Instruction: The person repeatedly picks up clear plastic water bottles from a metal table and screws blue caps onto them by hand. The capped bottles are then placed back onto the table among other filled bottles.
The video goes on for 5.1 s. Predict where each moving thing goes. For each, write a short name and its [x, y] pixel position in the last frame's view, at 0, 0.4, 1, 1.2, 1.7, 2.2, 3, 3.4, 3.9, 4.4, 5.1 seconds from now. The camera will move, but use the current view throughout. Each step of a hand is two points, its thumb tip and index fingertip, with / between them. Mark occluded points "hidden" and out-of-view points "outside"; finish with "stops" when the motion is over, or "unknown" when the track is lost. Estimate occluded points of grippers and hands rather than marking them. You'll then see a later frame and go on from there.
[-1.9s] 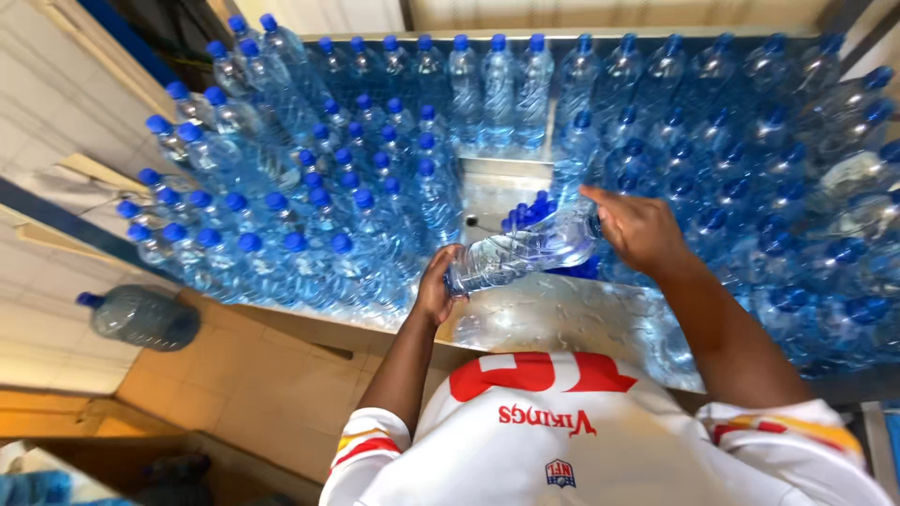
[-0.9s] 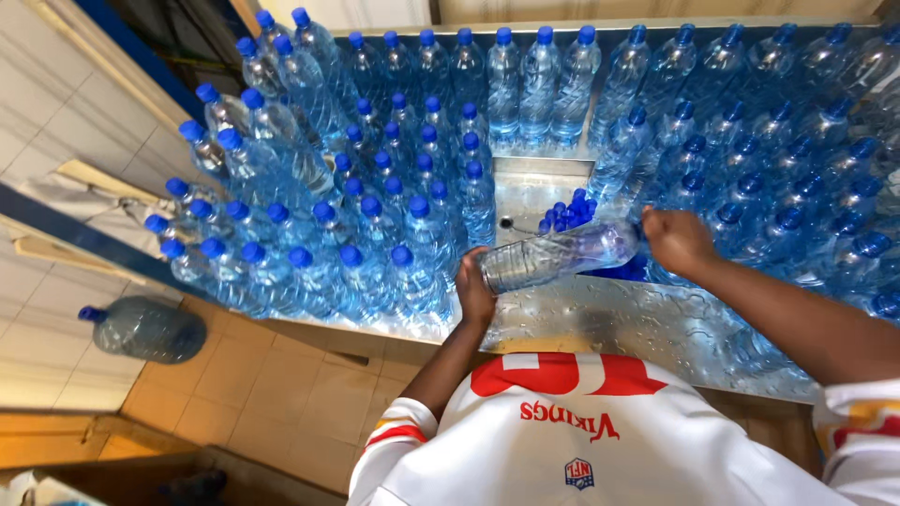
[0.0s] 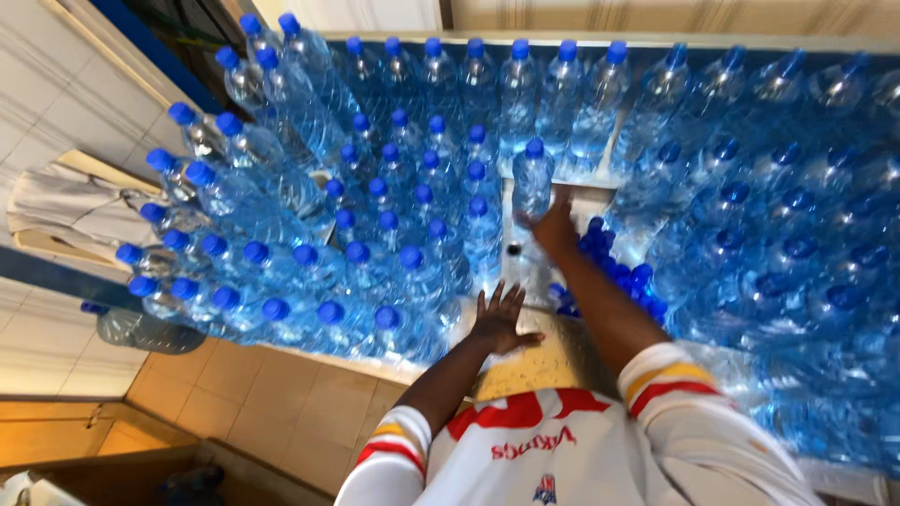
clear plastic water bottle: [532, 183] [525, 164] [514, 154] stops
clear plastic water bottle: [650, 190] [650, 190] [650, 190] [650, 190] [636, 200] [581, 284] [560, 292] [574, 269] [514, 216] [509, 195] [509, 195]
left hand: [545, 338]/[524, 292] [548, 330]/[526, 291] [546, 311]/[525, 282] [545, 308]/[525, 280] [536, 293]/[521, 270] [509, 273]/[503, 255] [485, 287]/[476, 282] [535, 325]/[511, 293] [532, 307]/[521, 265] [544, 267]/[528, 242] [565, 256]/[548, 243]
right hand: [515, 212]/[562, 188] [516, 202]/[539, 188] [560, 235]/[567, 234] [636, 156]/[653, 136] [637, 145]/[651, 139] [684, 249]/[669, 255] [653, 262]/[660, 279] [642, 200]/[649, 240] [506, 177]/[520, 165] [553, 252]/[552, 250] [730, 254]/[748, 250]

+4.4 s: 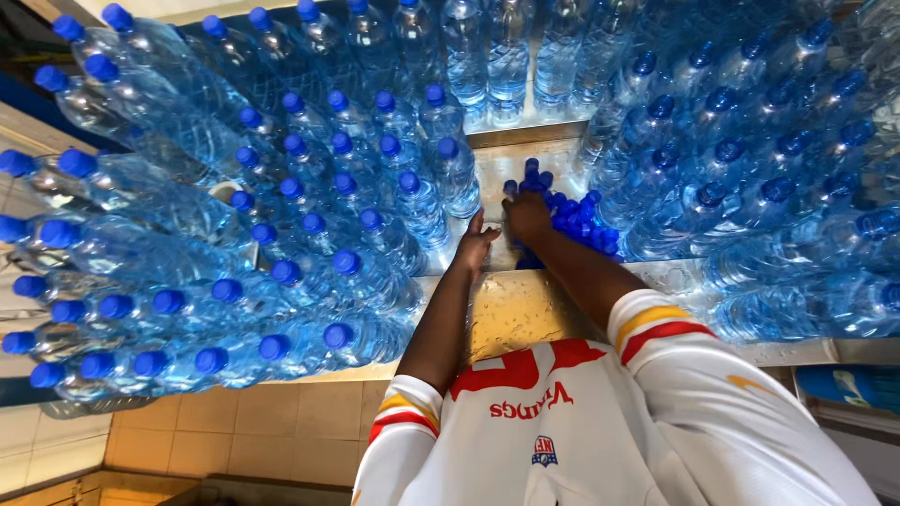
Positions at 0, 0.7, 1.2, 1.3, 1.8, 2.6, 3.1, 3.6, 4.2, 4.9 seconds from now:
clear plastic water bottle: [672, 225] [677, 204] [662, 257] [639, 264] [557, 293] [517, 254] [443, 222] [451, 204] stops
clear plastic water bottle: [636, 191] [636, 191] [636, 191] [636, 191] [636, 191] [636, 191] [636, 191] [636, 191] [612, 174] [589, 257]
left hand: [502, 228]/[480, 205] [520, 212]/[500, 201] [528, 228]/[571, 237] [526, 237]/[552, 242] [465, 289]/[464, 282] [490, 296]/[446, 272] [494, 268]/[480, 234] [511, 269]/[508, 241] [536, 254]/[537, 233] [489, 249]/[496, 240]
right hand: [507, 209]/[506, 206] [680, 176]/[695, 167] [732, 211]/[736, 210] [720, 214]/[699, 204] [622, 246]/[626, 228] [582, 151]/[601, 204] [437, 176]/[445, 164] [488, 183]/[489, 183] [605, 131]/[617, 121] [670, 204]/[650, 200]

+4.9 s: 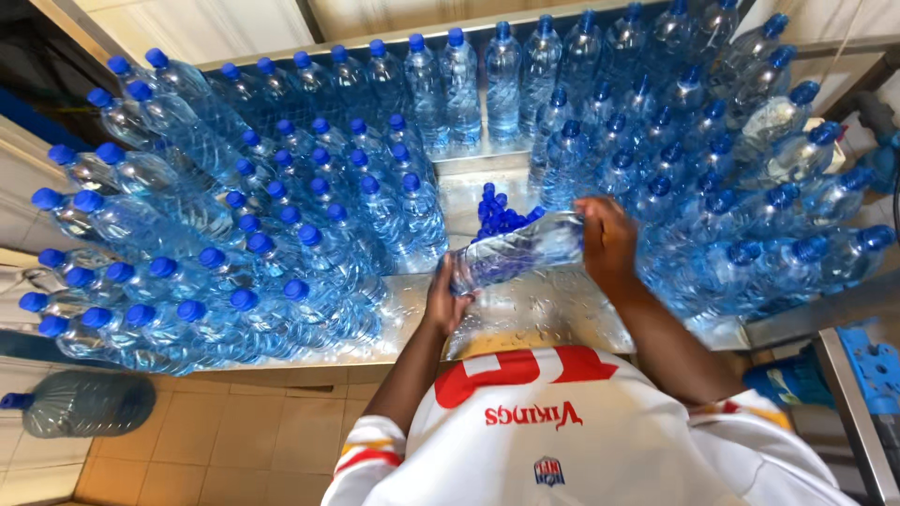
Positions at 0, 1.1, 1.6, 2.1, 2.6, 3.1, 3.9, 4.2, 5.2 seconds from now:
clear plastic water bottle: [520, 249] [467, 252] [366, 244] [368, 240] [388, 235] stops
clear plastic water bottle: hidden hidden hidden hidden hidden hidden [641, 269] [559, 272] [476, 283]
left hand: [446, 254]/[457, 251] [434, 298]/[398, 261] [431, 298]/[426, 285] [444, 269]/[427, 254] [450, 269]/[439, 255] [502, 254]/[475, 239] [510, 267]/[508, 269] [472, 254]/[509, 265] [416, 291]/[415, 295]
right hand: [588, 205]/[572, 203] [557, 219]/[546, 207] [376, 216]/[390, 213] [372, 223]/[377, 212] [459, 273]/[467, 269] [533, 268]/[530, 256] [628, 239]/[634, 245] [626, 251]/[612, 236] [540, 227]/[554, 245]

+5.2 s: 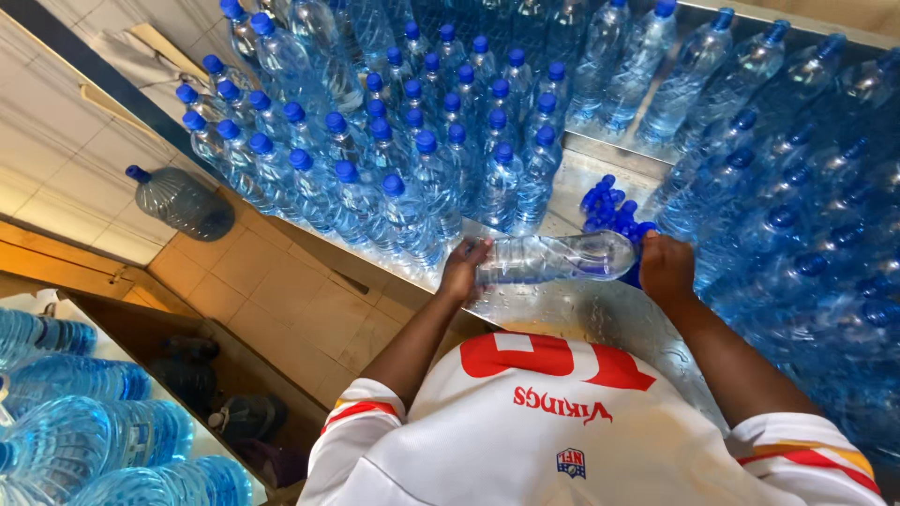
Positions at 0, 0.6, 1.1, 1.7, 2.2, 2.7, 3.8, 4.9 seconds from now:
clear plastic water bottle: [555, 259] [499, 220] [455, 191] stops
clear plastic water bottle: [686, 77] [686, 77] [686, 77] [686, 77] [686, 77] [702, 74] [571, 264] [581, 263]
left hand: [494, 238]/[489, 241] [507, 295]/[512, 283] [515, 275]/[516, 254] [542, 269]/[542, 249] [645, 153]/[645, 130] [731, 36]/[729, 8] [587, 251]/[569, 194] [605, 300]/[607, 246]
right hand: [649, 237]/[652, 262] [499, 188]/[513, 177] [563, 198]/[566, 192] [598, 239]/[604, 229] [643, 268]/[648, 269] [652, 271]/[652, 273] [567, 220]/[568, 208] [625, 260]/[645, 273]

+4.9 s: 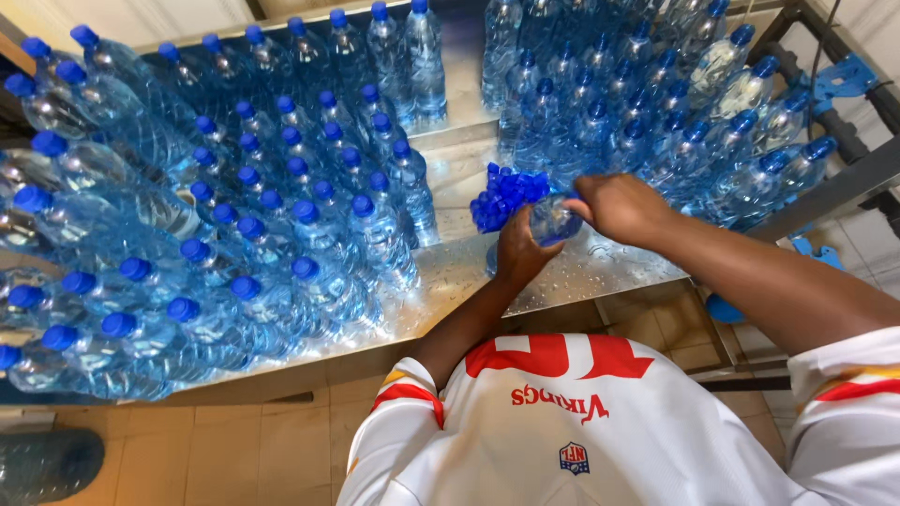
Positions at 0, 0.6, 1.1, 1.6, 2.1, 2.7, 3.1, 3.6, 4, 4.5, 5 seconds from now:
clear plastic water bottle: [543, 228] [518, 241] [496, 243] [495, 243] [502, 238] [515, 243] [521, 246] [529, 212] [525, 221] [522, 187] [461, 121]
left hand: [564, 248]/[536, 207] [541, 250]/[509, 208] [533, 255]/[494, 209] [531, 253]/[500, 216] [533, 255]/[503, 214] [534, 258]/[504, 216] [434, 248]/[478, 250] [409, 238]/[436, 229] [422, 241]/[425, 233] [451, 237]/[408, 209] [493, 277]/[452, 245]
right hand: [571, 203]/[587, 205] [551, 203]/[525, 212] [524, 212]/[523, 219] [455, 231]/[472, 201] [462, 206]/[467, 191] [495, 222]/[498, 211] [535, 218]/[531, 217] [592, 173]/[576, 150] [579, 166]/[573, 170] [557, 127]/[579, 158] [438, 107]/[448, 93]

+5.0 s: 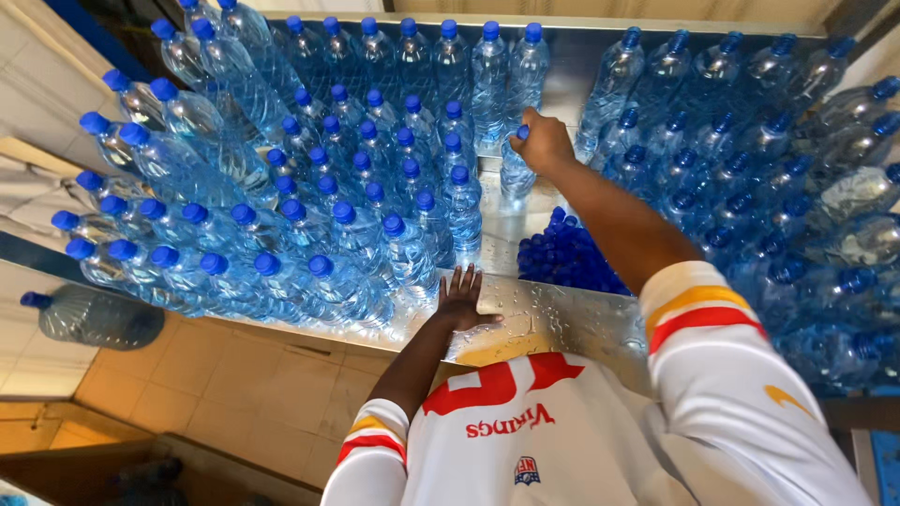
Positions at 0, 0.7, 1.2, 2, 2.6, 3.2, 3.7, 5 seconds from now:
clear plastic water bottle: [517, 166] [495, 136] [495, 147] stops
clear plastic water bottle: [620, 176] [620, 176] [620, 176] [610, 193] [547, 246] [540, 258] [521, 278] [545, 230]
left hand: [506, 321]/[481, 273] [505, 328]/[483, 268] [500, 331]/[483, 268] [499, 327]/[482, 265] [456, 232]/[475, 232] [456, 265]/[471, 269] [434, 281]/[438, 276] [519, 304]/[485, 261]
right hand: [510, 139]/[526, 127] [484, 171]/[512, 155] [547, 209]/[549, 213] [618, 147]/[630, 139] [649, 219]/[632, 198] [632, 195]/[617, 192] [607, 218]/[599, 236] [596, 153]/[603, 174]

